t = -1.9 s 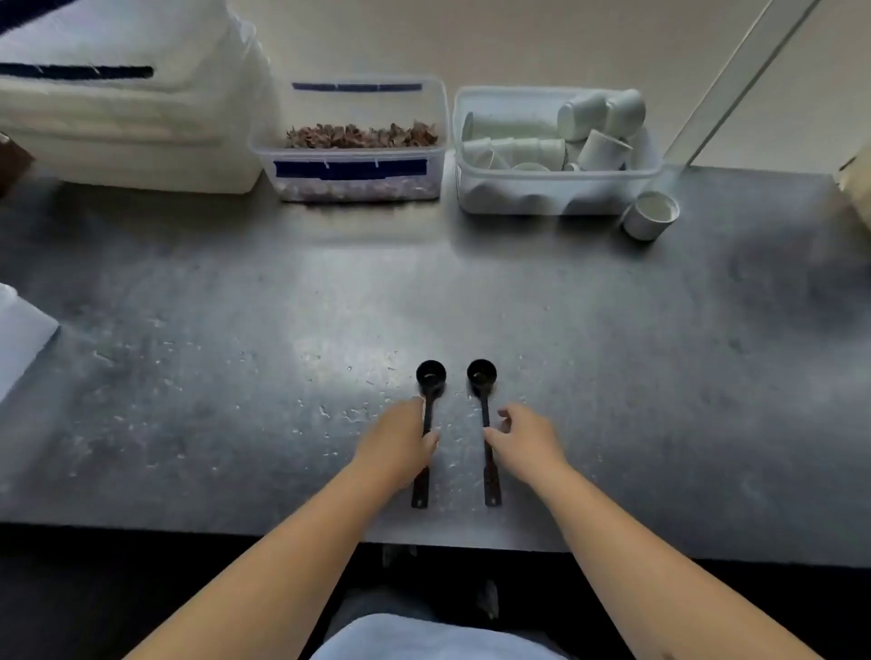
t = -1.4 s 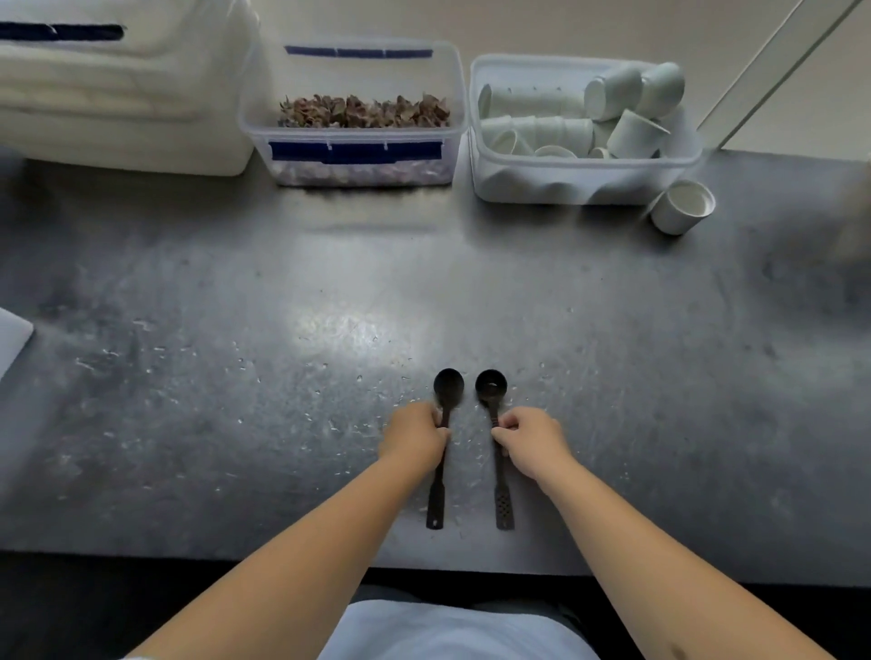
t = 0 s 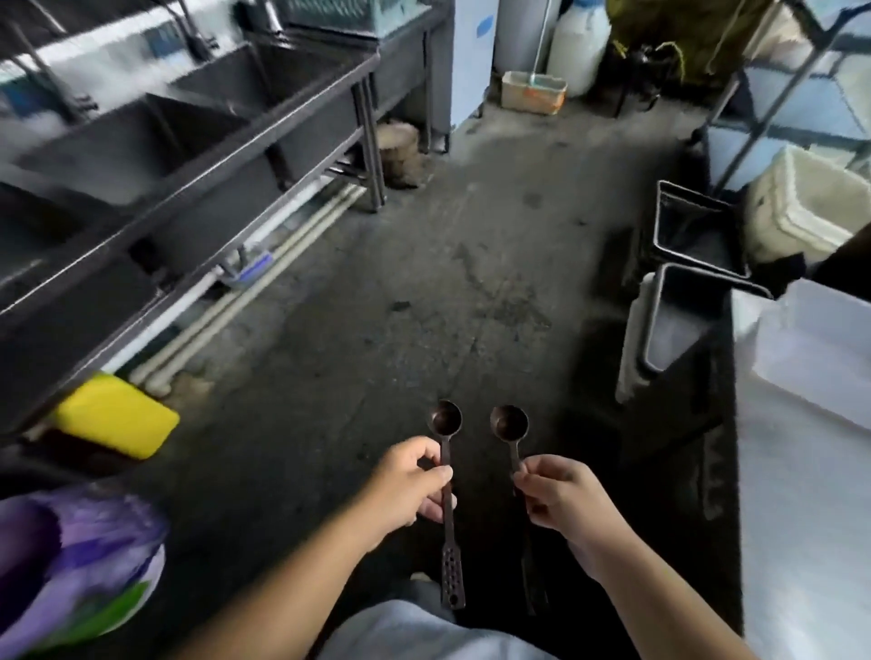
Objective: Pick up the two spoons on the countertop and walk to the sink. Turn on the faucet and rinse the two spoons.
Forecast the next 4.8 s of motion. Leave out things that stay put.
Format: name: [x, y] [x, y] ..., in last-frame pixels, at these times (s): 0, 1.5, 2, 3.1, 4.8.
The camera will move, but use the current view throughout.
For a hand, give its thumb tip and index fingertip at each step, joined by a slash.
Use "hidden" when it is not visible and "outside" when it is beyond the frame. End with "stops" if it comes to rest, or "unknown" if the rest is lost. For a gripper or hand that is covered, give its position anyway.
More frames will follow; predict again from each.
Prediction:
dark long-handled measuring spoon: [448, 501] [176, 162] [134, 117] [185, 225] [160, 184]
dark long-handled measuring spoon: [521, 504] [208, 150] [174, 115] [206, 200] [174, 159]
left hand: [445, 473]/[444, 471] [170, 161]/[169, 160] [134, 125]/[130, 118] [184, 231]/[180, 225] unknown
right hand: [511, 478]/[512, 487] [204, 154]/[208, 159] [174, 121]/[178, 125] [209, 204]/[209, 202] unknown

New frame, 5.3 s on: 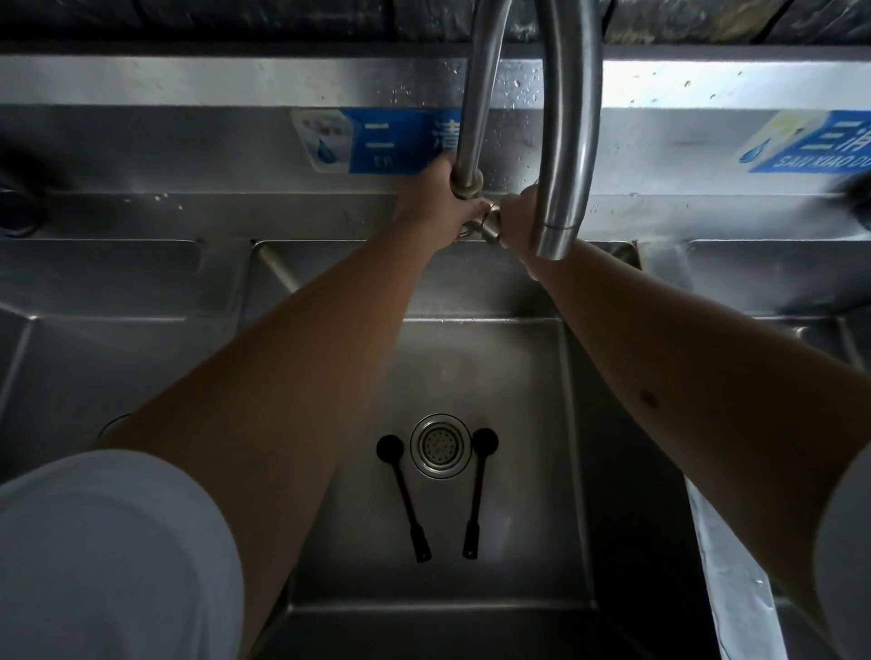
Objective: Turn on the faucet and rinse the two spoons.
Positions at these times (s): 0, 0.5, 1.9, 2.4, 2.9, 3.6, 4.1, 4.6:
dark long-handled measuring spoon: [478, 493] [478, 493] [507, 539] [519, 529] [519, 469] [512, 311] [523, 483] [520, 482]
left hand: [478, 193]/[473, 180] [484, 205]/[463, 184] [498, 471]/[512, 462] [500, 446]/[510, 448] [520, 419]/[541, 429] [504, 275]/[545, 270] [529, 444]/[539, 454] [512, 444]/[532, 438]
right hand: [510, 205]/[513, 213] [509, 203]/[513, 203] [502, 517]/[485, 515] [508, 508]/[493, 512] [510, 447]/[488, 450] [506, 282]/[484, 298] [510, 478]/[494, 466] [513, 483]/[495, 460]

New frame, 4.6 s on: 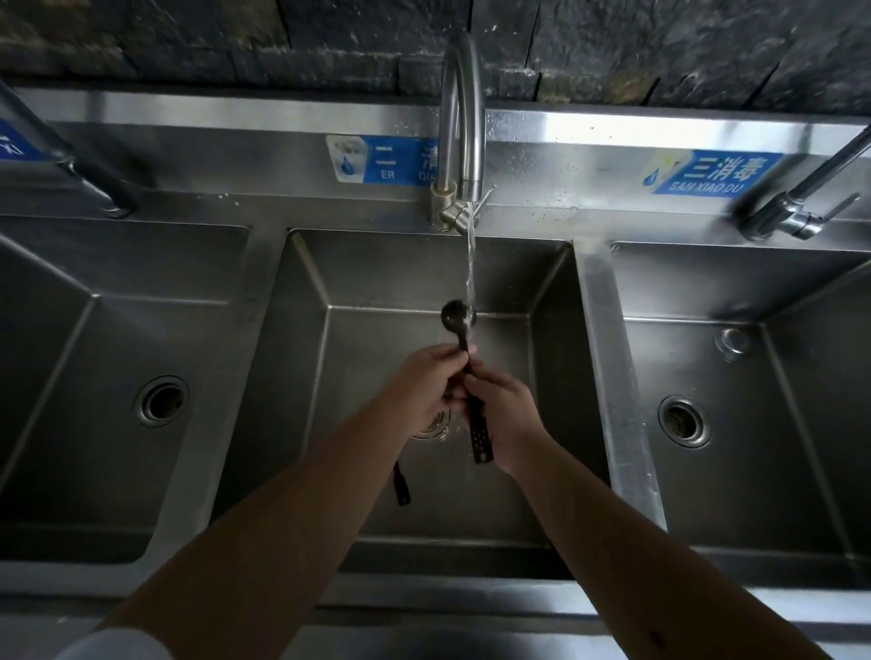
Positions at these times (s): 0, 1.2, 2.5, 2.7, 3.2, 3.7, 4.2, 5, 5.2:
dark long-handled measuring spoon: [396, 465] [396, 465] [396, 465] [396, 465] [396, 465] [396, 465] [391, 451] [470, 450] [476, 452]
dark long-handled measuring spoon: [470, 381] [543, 406] [654, 492] [657, 490] [669, 458] stops
left hand: [466, 358]/[480, 355] [537, 394]/[549, 391] [665, 486]/[661, 479] [665, 480]/[653, 472] [685, 366]/[660, 345] [426, 416]/[425, 401] [388, 438]/[384, 437] [466, 409]/[472, 390] [463, 393]/[465, 387]
right hand: [465, 384]/[454, 370] [542, 411]/[524, 401] [663, 498]/[662, 500] [666, 487]/[670, 495] [676, 388]/[689, 366] [432, 415]/[434, 405] [390, 445]/[390, 454] [464, 435]/[458, 433] [467, 437]/[464, 439]

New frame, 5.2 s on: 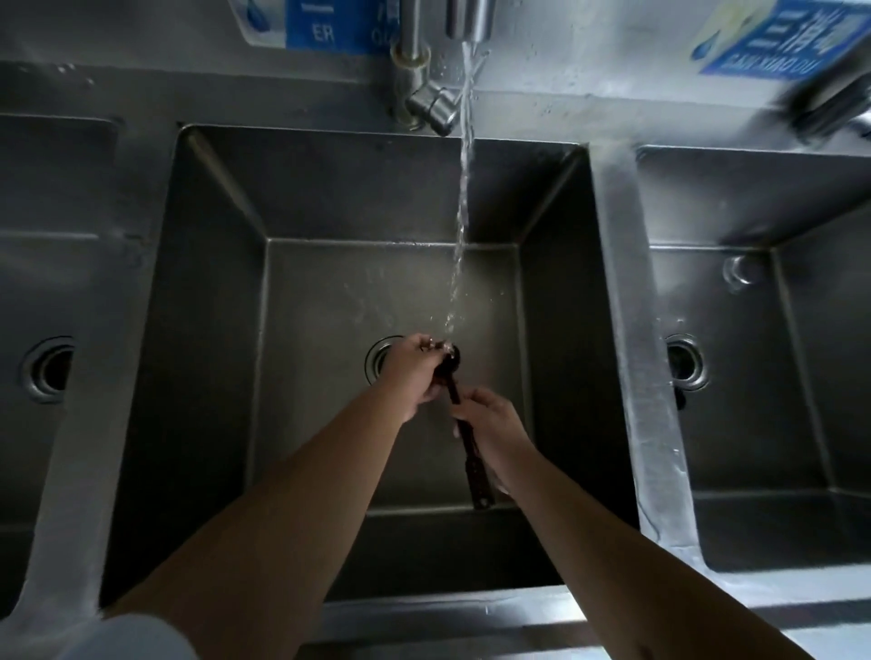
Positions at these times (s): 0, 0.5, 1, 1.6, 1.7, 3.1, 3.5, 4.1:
dark long-handled measuring spoon: [463, 423] [461, 412] [451, 338] [468, 190] [470, 184] [457, 238] [455, 160] [428, 353]
left hand: [445, 352]/[447, 344] [438, 344]/[453, 337] [452, 312]/[469, 310] [464, 161]/[486, 140] [461, 152]/[489, 130] [463, 221]/[477, 215] [451, 149]/[470, 137] [422, 335]/[430, 342]
right hand: [452, 409]/[448, 412] [452, 394]/[441, 400] [444, 332]/[435, 330] [460, 186]/[445, 191] [456, 184]/[444, 188] [453, 247]/[437, 248] [452, 172]/[429, 183] [422, 351]/[401, 355]

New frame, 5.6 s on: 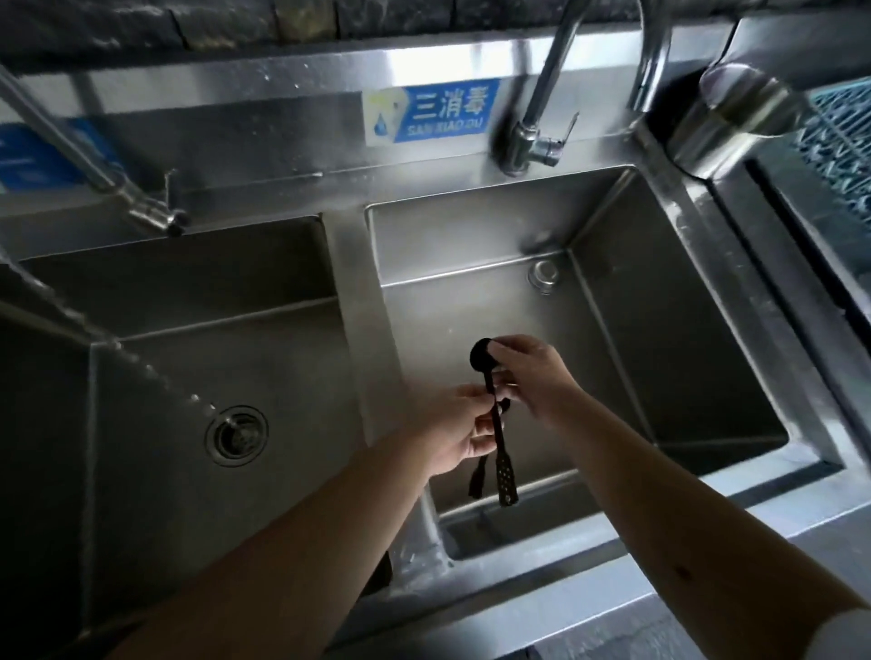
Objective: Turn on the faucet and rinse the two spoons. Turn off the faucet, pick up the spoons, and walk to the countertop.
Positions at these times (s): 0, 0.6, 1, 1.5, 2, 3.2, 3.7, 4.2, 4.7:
dark long-handled measuring spoon: [495, 420] [481, 422] [468, 419] stops
left hand: [492, 399]/[508, 397] [486, 407]/[495, 412] [465, 409]/[467, 412] [473, 354]/[460, 335] [204, 343]/[187, 300] [116, 247]/[109, 168] [124, 298]/[103, 214] [115, 452]/[106, 383] [255, 506]/[247, 425]
right hand: [489, 351]/[488, 352] [490, 377]/[489, 388] [473, 374]/[481, 380] [487, 348]/[488, 353] [250, 316]/[273, 281] [141, 244]/[140, 224] [116, 304]/[126, 244] [130, 494]/[173, 394] [271, 509]/[309, 435]

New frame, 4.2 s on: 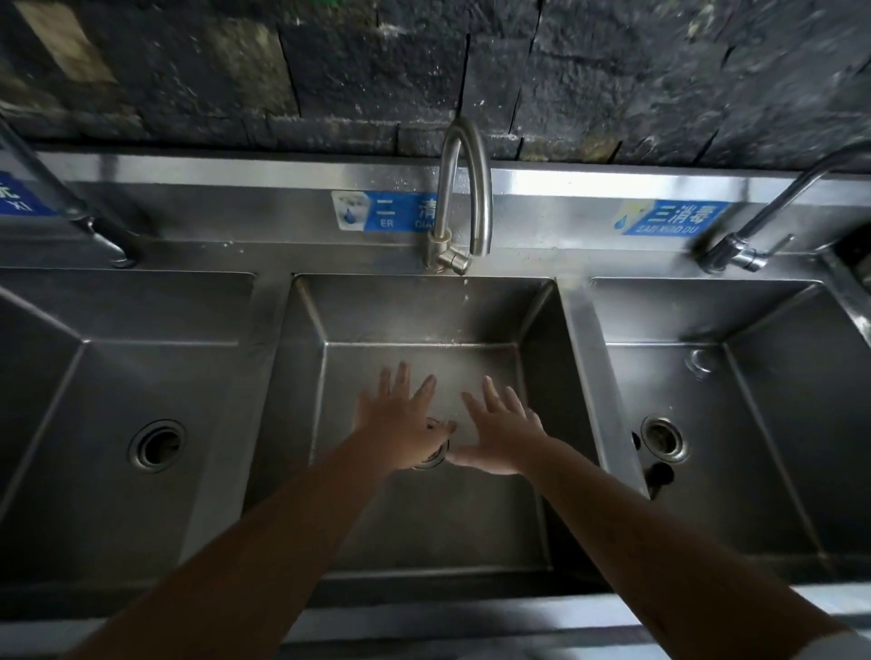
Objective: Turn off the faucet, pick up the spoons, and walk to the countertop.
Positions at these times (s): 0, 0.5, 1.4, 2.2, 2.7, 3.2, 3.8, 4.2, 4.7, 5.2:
dark long-handled measuring spoon: [637, 446] [637, 446] [637, 446] [662, 460] [713, 466] [690, 496] outside outside hidden hidden
dark long-handled measuring spoon: [655, 490] [655, 490] [655, 490] [690, 477] [792, 495] [779, 532] outside outside hidden hidden
left hand: [452, 418]/[431, 370] [556, 482]/[523, 424] [659, 479]/[639, 468] [656, 453]/[667, 455] [710, 453]/[726, 458] [697, 479]/[705, 483] outside outside unknown
right hand: [445, 454]/[462, 389] [550, 492]/[561, 444] [668, 505]/[670, 510] [683, 464]/[696, 472] [771, 462]/[759, 468] [762, 495]/[756, 501] outside outside unknown

